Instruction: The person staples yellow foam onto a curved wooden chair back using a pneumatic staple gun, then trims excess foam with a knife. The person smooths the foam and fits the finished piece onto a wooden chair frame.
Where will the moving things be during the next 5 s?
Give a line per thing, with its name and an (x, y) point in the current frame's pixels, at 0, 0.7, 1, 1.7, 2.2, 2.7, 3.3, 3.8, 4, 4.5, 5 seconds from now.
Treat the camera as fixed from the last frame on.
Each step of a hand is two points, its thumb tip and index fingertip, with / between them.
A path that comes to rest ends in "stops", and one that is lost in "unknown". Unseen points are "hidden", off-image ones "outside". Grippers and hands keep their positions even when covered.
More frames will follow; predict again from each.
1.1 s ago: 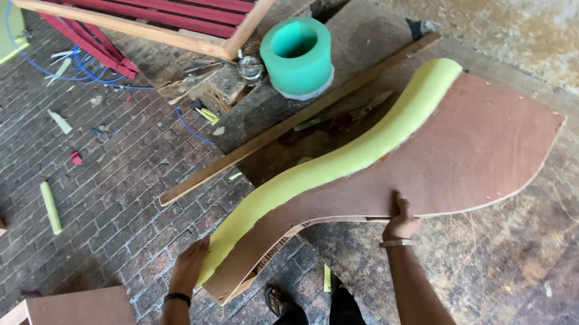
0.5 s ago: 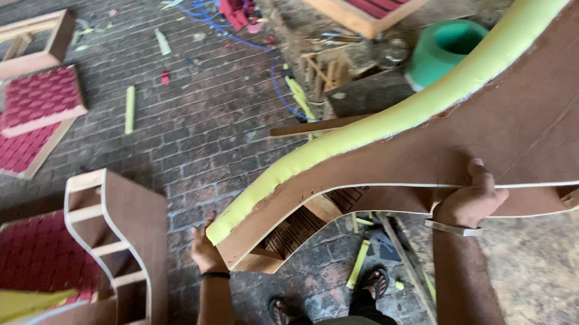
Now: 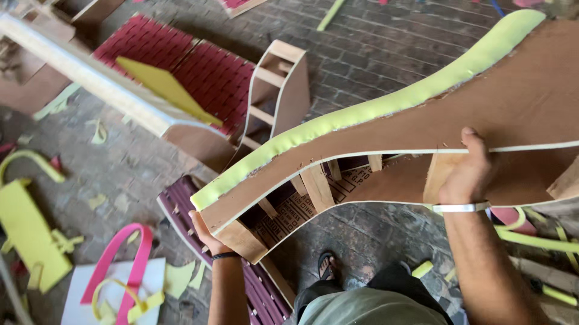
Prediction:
curved wooden chair piece with yellow foam edge: (398, 144) (273, 152) (272, 149) (282, 129) (261, 133) (255, 127) (253, 127) (252, 129) (252, 129) (249, 120) (249, 120)
left hand: (193, 214)/(214, 196) (232, 186)/(194, 188) (251, 160)/(218, 156) (273, 144)/(262, 124) (249, 133)/(228, 117) (236, 119)/(222, 108) (237, 121)/(229, 122) (234, 120)/(231, 129) (238, 134)/(234, 138) (296, 109)/(297, 104) (302, 112)/(289, 103)
right hand: (469, 132)/(471, 124) (311, 116)/(307, 124) (310, 123)/(308, 136) (295, 106)/(293, 102) (273, 116)/(258, 93) (265, 111)/(275, 91) (254, 106)/(265, 83) (257, 124)/(253, 104) (258, 138)/(257, 123) (303, 100)/(297, 110) (288, 93)/(285, 105)

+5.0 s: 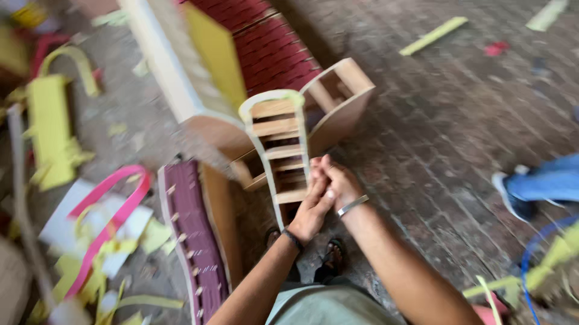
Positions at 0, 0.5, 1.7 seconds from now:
left hand: (333, 192)/(325, 168) (236, 201)/(237, 180) (239, 212)/(245, 180)
right hand: (329, 159)/(320, 168) (237, 166)/(230, 181) (186, 190)/(213, 137)

